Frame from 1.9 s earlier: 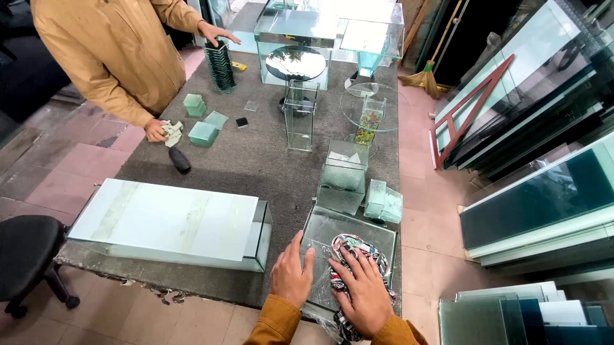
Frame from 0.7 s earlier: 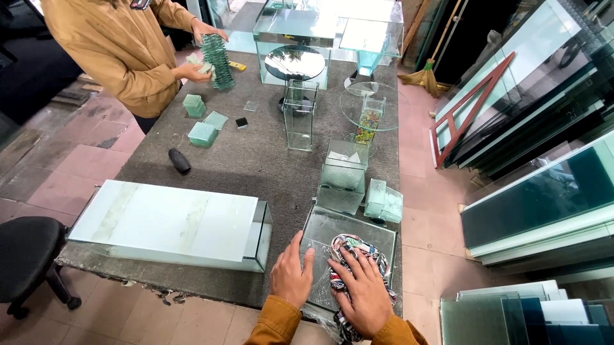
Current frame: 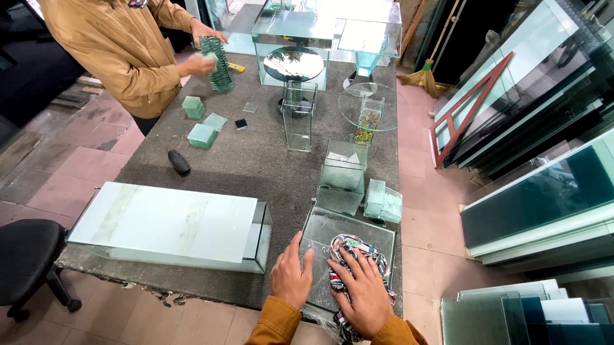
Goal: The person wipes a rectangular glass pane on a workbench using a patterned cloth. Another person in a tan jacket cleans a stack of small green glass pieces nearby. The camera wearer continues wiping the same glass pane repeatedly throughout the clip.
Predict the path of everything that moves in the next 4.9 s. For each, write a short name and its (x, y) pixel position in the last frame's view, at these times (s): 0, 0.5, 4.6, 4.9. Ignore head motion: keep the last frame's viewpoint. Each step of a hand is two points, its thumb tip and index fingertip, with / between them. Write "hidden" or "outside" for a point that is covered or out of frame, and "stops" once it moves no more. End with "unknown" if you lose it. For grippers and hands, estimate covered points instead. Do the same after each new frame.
patterned cloth: (357, 274) (357, 274) (329, 234) (323, 231)
left hand: (310, 250)/(300, 232) (310, 249)/(300, 232) (304, 216)/(311, 224) (294, 237)/(299, 229)
right hand: (331, 290)/(327, 261) (331, 290)/(327, 260) (324, 232)/(325, 217) (309, 255)/(308, 228)

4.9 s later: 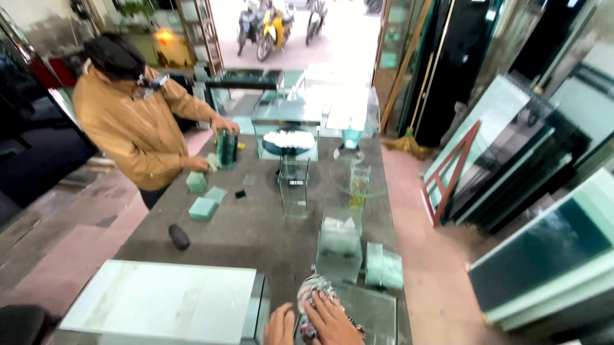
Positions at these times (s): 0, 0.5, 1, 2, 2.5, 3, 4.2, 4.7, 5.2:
patterned cloth: (319, 306) (325, 321) outside (322, 326) (333, 335) (338, 325) (330, 335) (344, 329) (342, 330)
left hand: (289, 314)/(295, 305) (301, 325)/(299, 319) stops
right hand: (306, 335)/(304, 303) outside/(310, 316) outside/(311, 340) outside/(306, 313) outside/(315, 316) (323, 331)/(320, 298) outside/(311, 315) (325, 336)/(323, 303) (324, 332)/(323, 303)

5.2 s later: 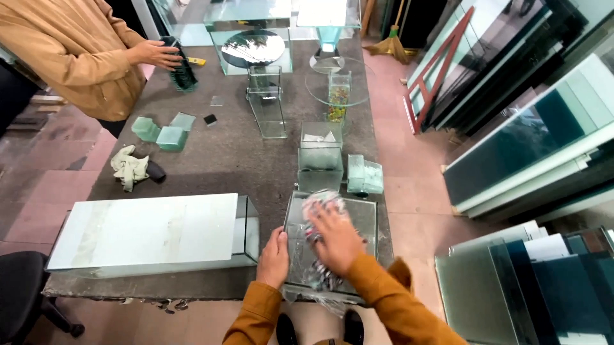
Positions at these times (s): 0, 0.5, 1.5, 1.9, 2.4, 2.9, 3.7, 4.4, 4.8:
patterned cloth: (324, 231) (323, 233) (326, 256) (318, 224) (358, 230) stops
right hand: (306, 235)/(305, 210) (311, 246)/(302, 218) (317, 275)/(303, 248) (312, 234)/(298, 208) (343, 236)/(340, 209) (341, 232)/(341, 206) stops

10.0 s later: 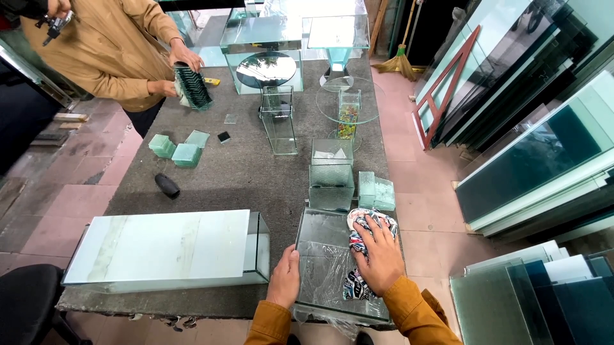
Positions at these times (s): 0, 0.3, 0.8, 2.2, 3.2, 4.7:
patterned cloth: (369, 247) (371, 240) (375, 249) (379, 272) (370, 242) (330, 253)
right hand: (354, 249)/(354, 224) (357, 241)/(360, 216) (361, 248)/(373, 221) (361, 284)/(365, 254) (352, 243)/(354, 219) (319, 262)/(312, 236)

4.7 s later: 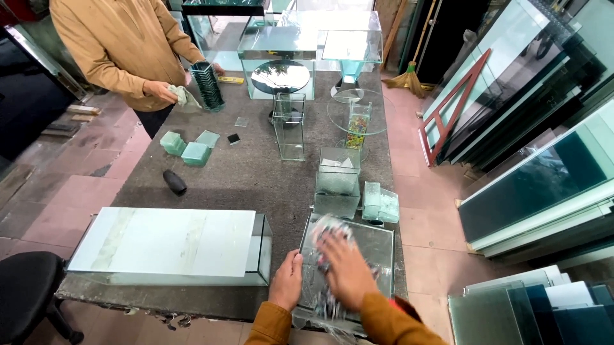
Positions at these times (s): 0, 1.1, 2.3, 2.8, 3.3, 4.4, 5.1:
patterned cloth: (333, 259) (332, 270) (344, 241) (345, 247) (348, 246) (321, 256) (341, 268)
right hand: (322, 267)/(316, 240) (321, 286)/(313, 257) (336, 251)/(328, 222) (335, 254)/(329, 226) (334, 248)/(331, 224) (318, 269)/(303, 242) (341, 301)/(327, 268)

